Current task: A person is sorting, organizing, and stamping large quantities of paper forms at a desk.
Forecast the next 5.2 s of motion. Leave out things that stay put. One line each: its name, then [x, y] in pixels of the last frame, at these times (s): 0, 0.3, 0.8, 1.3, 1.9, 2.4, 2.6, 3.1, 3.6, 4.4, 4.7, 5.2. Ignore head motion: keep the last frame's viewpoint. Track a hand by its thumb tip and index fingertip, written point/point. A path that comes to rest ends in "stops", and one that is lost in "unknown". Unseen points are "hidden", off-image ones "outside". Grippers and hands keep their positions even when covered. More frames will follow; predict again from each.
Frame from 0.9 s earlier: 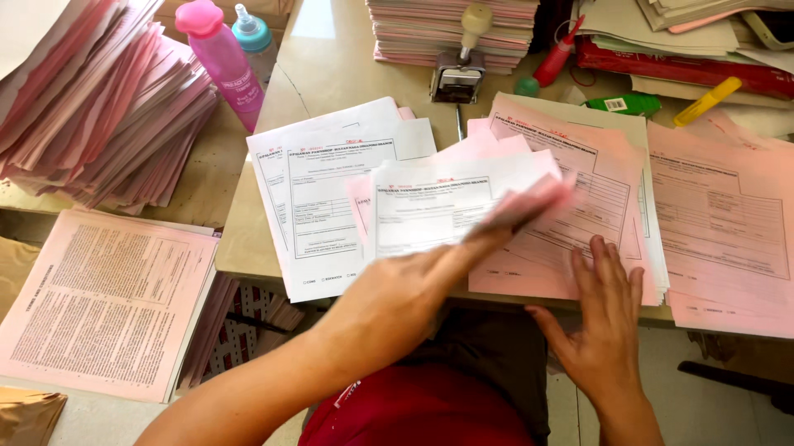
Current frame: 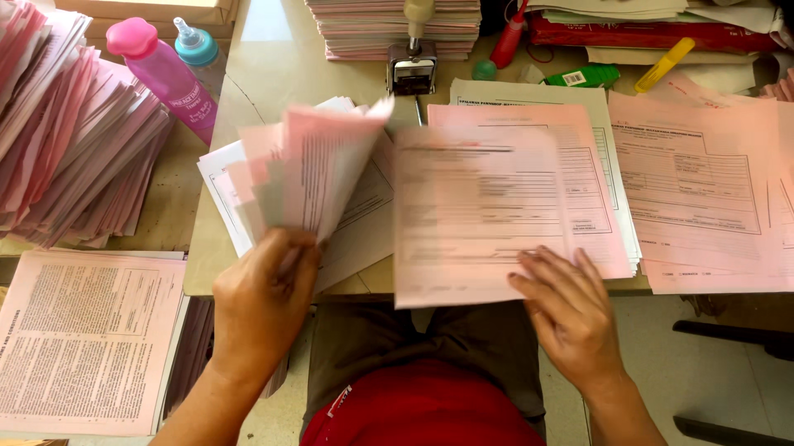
bundle of white and pink forms: [310, 180] [413, 246] [339, 136] [302, 201] [299, 197] [295, 211] [300, 209] [323, 130] [308, 87] [287, 96] [268, 87] [270, 85]
single pink form: [481, 217] [469, 200] [515, 187] [518, 189] [510, 193] stops
left hand: [311, 252]/[315, 249] [446, 327]/[437, 313] [331, 228]/[365, 224] [340, 266]/[338, 255] [312, 256]/[303, 257] [339, 265]/[299, 197] [316, 250]/[314, 192] [190, 134]/[185, 95] [217, 117]/[173, 79] [206, 86]/[155, 65] [177, 68]/[23, 1] [160, 50]/outside
right hand: [524, 300]/[512, 279] [490, 312]/[490, 304] [516, 289]/[527, 251] [509, 288]/[518, 247] [385, 197]/[402, 149] [349, 241]/[348, 204] [335, 283]/[360, 220] [425, 114]/[434, 68] [363, 99]/[372, 72] [380, 73]/[384, 32] [376, 46]/outside [376, 14]/outside

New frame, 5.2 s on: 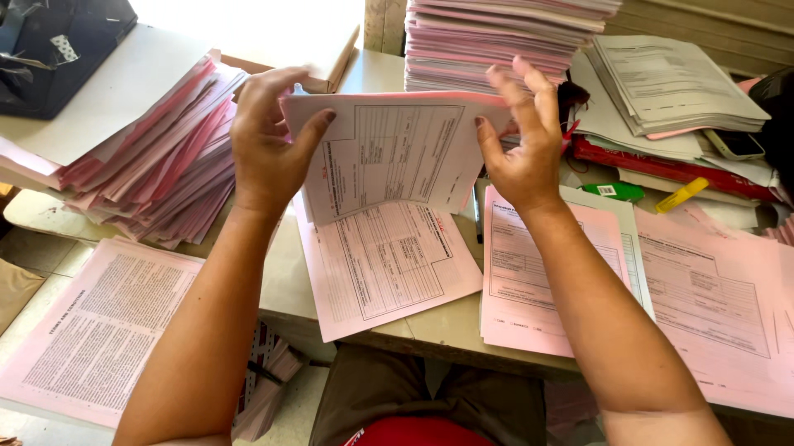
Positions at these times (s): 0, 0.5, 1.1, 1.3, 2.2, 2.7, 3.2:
bundle of white and pink forms: [395, 151] [382, 160] [383, 142] [376, 166] [382, 153] [390, 182] [409, 173]
left hand: [329, 114]/[300, 71] [328, 122]/[303, 99] [334, 151]/[315, 139] [333, 171]/[315, 159] [326, 173]/[319, 158] [353, 201]/[331, 180] [349, 207]/[336, 188]
right hand: [479, 119]/[497, 74] [465, 152]/[474, 117] [442, 163]/[450, 131] [437, 178]/[445, 147] [454, 156]/[446, 143] [429, 197]/[431, 170] [433, 204]/[435, 180]

